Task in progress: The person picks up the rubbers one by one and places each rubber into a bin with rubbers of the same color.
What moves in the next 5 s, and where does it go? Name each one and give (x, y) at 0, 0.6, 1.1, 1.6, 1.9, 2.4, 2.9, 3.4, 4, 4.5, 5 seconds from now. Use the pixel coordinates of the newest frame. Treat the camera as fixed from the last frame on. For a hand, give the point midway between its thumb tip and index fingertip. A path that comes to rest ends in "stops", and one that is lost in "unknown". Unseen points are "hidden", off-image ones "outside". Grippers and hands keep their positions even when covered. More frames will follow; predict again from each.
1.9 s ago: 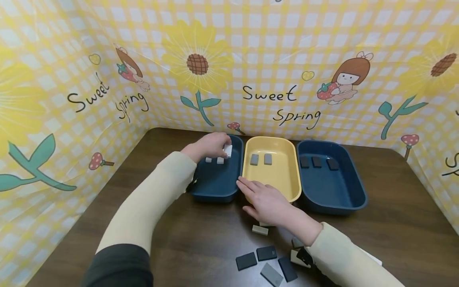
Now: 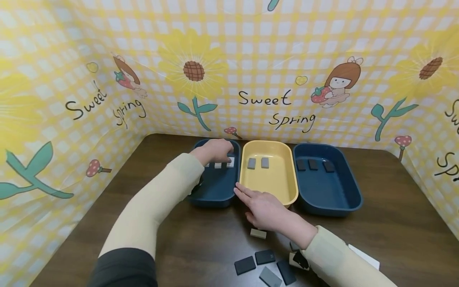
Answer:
small narrow white eraser: (258, 234) (258, 234) (258, 234) (258, 234) (262, 235) (262, 237) (261, 238) (250, 231) (224, 206) (208, 177) (208, 169)
left hand: (223, 158) (216, 167) (230, 193) (251, 225) (255, 233) (253, 235) (253, 234) (242, 228) (218, 204) (201, 177) (203, 169)
right hand: (232, 201) (233, 200) (265, 202) (280, 204) (280, 204) (280, 204) (280, 204) (279, 204) (255, 198) (231, 205) (229, 206)

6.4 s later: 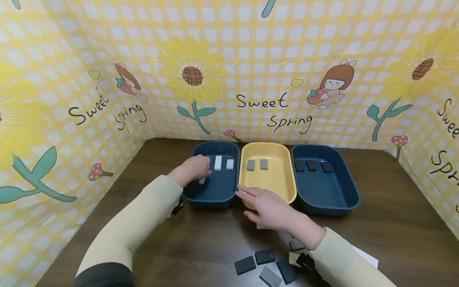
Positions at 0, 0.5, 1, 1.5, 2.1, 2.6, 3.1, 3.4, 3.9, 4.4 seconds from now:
black eraser: (245, 265) (245, 265) (245, 265) (241, 267) (241, 266) (261, 239) (289, 202) (299, 186) (307, 174) (303, 178)
left hand: (204, 168) (229, 179) (239, 189) (239, 191) unknown
right hand: (232, 203) (238, 228) (231, 260) (235, 263) (235, 263) (253, 239) (280, 205) (292, 190) (300, 177) (298, 181)

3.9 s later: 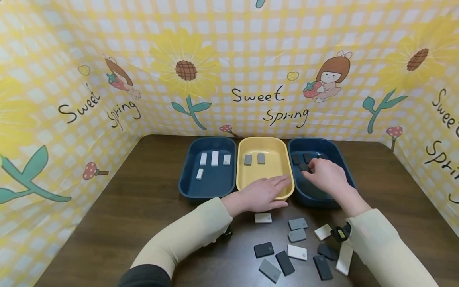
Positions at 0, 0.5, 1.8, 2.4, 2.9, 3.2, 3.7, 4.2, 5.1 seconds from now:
black eraser: (263, 250) (263, 250) (263, 250) (263, 250) (263, 250) (255, 251) (256, 251) (269, 242) (319, 192)
right hand: (297, 171) (295, 175) (311, 172) (279, 223) (252, 247) (249, 252) (249, 252) (259, 242) (304, 191)

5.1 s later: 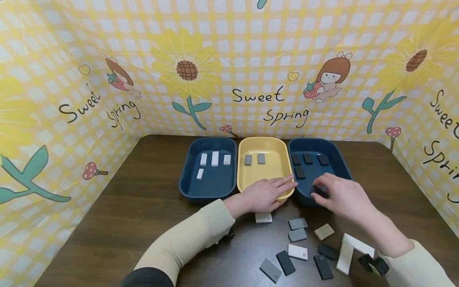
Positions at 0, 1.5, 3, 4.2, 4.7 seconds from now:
black eraser: (320, 191) (313, 176) stops
right hand: (304, 191) (304, 177) (313, 172) (288, 227) (283, 225)

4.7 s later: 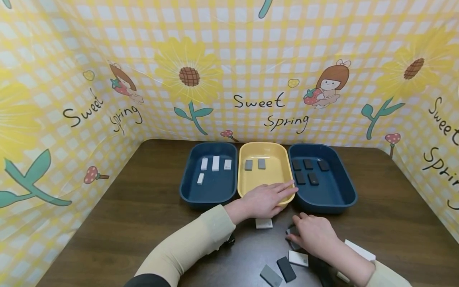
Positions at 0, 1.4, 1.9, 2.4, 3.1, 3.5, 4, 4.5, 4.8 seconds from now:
gray eraser: (293, 231) (299, 202) (282, 171) (276, 161) (273, 165) stops
right hand: (284, 231) (286, 202) (271, 173) (269, 163) (268, 164) (268, 165) (266, 159) (264, 169) (267, 186)

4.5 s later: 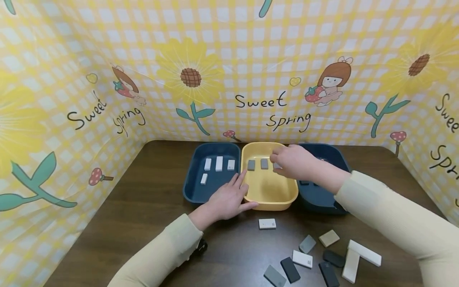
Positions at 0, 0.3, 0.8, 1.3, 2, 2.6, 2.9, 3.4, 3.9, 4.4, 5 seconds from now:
white eraser with small logo: (267, 224) (267, 224) (267, 224) hidden hidden (272, 230) (270, 215) (264, 192) (247, 178) (221, 180) (215, 184)
left hand: (244, 198) (244, 198) (244, 197) (244, 196) (244, 196) (244, 197) (245, 195) (217, 175) (185, 167) (182, 171) (182, 171)
right hand: (267, 168) (270, 186) (261, 228) (255, 230) (257, 229) (260, 228) (258, 212) (252, 191) (236, 179) (212, 179) (209, 180)

